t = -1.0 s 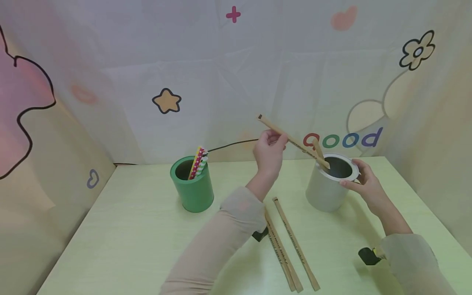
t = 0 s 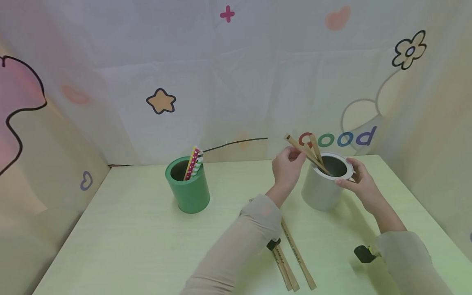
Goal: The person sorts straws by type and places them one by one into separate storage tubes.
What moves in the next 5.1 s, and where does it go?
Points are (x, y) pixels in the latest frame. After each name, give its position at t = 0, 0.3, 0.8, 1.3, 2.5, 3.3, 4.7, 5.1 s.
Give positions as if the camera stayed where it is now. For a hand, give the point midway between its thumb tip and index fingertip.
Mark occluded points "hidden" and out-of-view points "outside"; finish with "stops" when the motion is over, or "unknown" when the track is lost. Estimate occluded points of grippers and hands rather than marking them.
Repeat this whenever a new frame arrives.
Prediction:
brown paper-wrapped straw: (279, 263) (279, 263) (279, 263) (279, 263) (279, 263) (250, 247) (243, 236) (249, 218)
left hand: (302, 151) (308, 158) (303, 162) (277, 165) (261, 210) (257, 211) (251, 206) (257, 188)

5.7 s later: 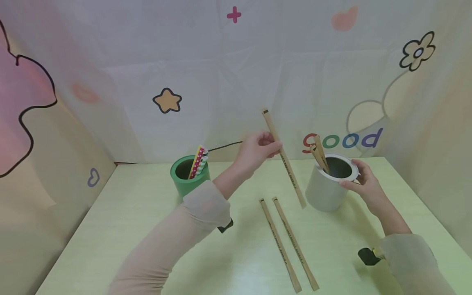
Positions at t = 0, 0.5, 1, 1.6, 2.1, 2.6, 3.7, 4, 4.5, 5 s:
brown paper-wrapped straw: (284, 157) (295, 138) (301, 143) (312, 156) hidden hidden hidden hidden hidden hidden
brown paper-wrapped straw: (280, 244) (280, 244) (280, 244) (280, 244) (280, 244) (280, 244) (280, 244) (279, 243) (267, 245) (261, 244)
left hand: (280, 144) (285, 127) (295, 137) (311, 155) (307, 159) (292, 159) (271, 203) (270, 208) (267, 210) (265, 213)

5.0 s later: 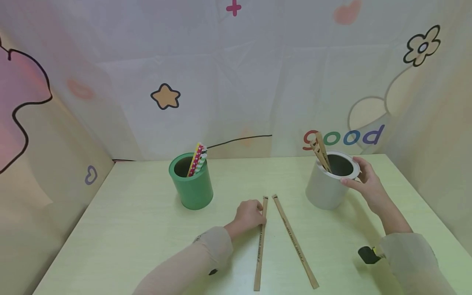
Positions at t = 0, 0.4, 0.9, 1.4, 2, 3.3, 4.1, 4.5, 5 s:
brown paper-wrapped straw: (261, 243) (256, 240) (258, 234) (283, 188) (301, 138) (316, 152) hidden hidden hidden
left hand: (264, 211) (264, 212) (268, 204) (281, 164) (290, 125) (314, 153) (311, 163) (293, 168) (283, 191)

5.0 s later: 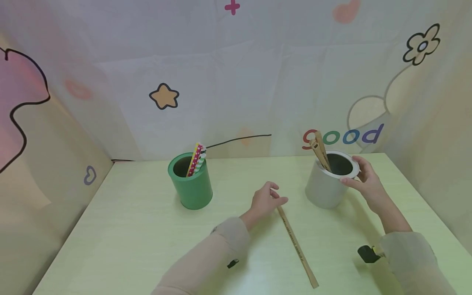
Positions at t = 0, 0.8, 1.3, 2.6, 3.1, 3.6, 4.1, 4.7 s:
brown paper-wrapped straw: (294, 240) (294, 240) (290, 246) (272, 239) (280, 229) (301, 169) (305, 131) (308, 143)
left hand: (283, 190) (287, 213) (286, 218) (278, 215) (286, 204) (297, 154) (298, 124) (303, 138)

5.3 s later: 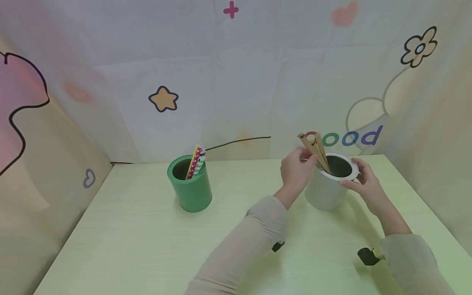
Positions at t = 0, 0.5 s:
left hand: (312, 153) (318, 162)

